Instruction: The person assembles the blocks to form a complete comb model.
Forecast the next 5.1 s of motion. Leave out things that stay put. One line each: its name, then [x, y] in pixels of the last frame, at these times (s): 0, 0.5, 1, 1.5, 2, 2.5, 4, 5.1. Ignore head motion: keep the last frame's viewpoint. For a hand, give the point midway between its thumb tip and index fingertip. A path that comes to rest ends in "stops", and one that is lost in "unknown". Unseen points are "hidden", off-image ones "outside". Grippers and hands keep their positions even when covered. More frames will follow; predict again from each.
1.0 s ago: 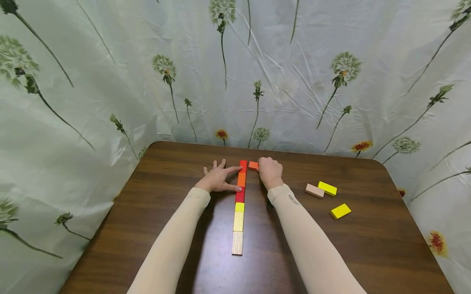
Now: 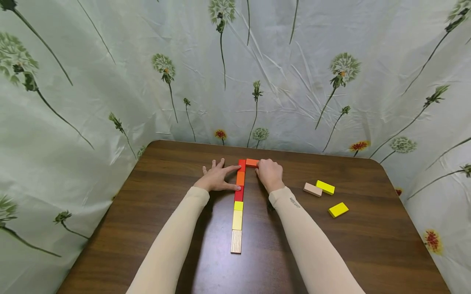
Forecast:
right hand: [255, 170] [257, 166] [255, 168] [254, 178] [247, 201] [244, 208] [304, 186] [312, 191]

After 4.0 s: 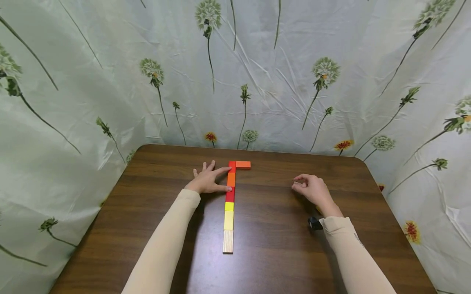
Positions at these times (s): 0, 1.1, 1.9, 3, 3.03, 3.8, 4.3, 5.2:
plain wooden block: hidden [299, 187] [279, 184] [254, 179] [254, 179] [252, 178] [247, 177] [243, 175]
right hand: [292, 185] [300, 189] [279, 185] [254, 180] [254, 180] [252, 180] [247, 178] [243, 177]

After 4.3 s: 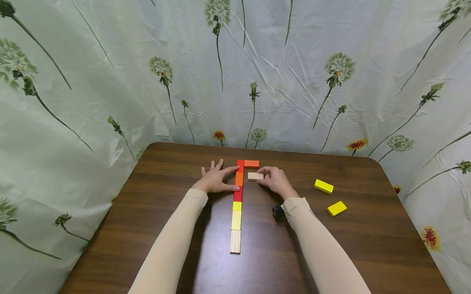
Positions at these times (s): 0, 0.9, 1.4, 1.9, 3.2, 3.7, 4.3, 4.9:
yellow block: [324, 186] [324, 186] [324, 186] hidden [316, 186] [299, 186] [282, 186] [268, 186]
right hand: [256, 178] [251, 176] [255, 176] [301, 173] [321, 189] [304, 189] [287, 189] [273, 189]

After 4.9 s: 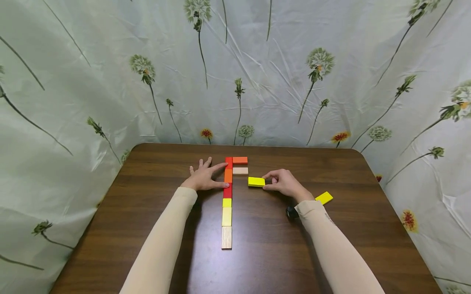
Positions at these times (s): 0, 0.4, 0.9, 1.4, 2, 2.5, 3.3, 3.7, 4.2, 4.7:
yellow block: [256, 182] [250, 183] [245, 183] [242, 183] stops
right hand: [261, 185] [255, 185] [250, 185] [245, 185] [244, 185] [244, 185] [273, 179] [309, 188] [330, 197] [332, 196]

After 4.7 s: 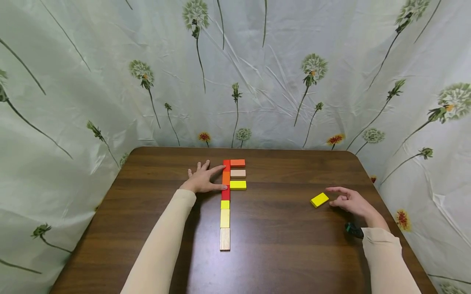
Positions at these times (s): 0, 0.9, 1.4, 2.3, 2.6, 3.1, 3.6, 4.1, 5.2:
yellow block: [319, 200] [319, 199] [319, 199] [307, 199] [302, 195] [280, 194] [257, 198] [244, 199] [238, 199]
right hand: [327, 197] [323, 197] [321, 199] [314, 202] [309, 198] [287, 197] [263, 200] [249, 202] [243, 202]

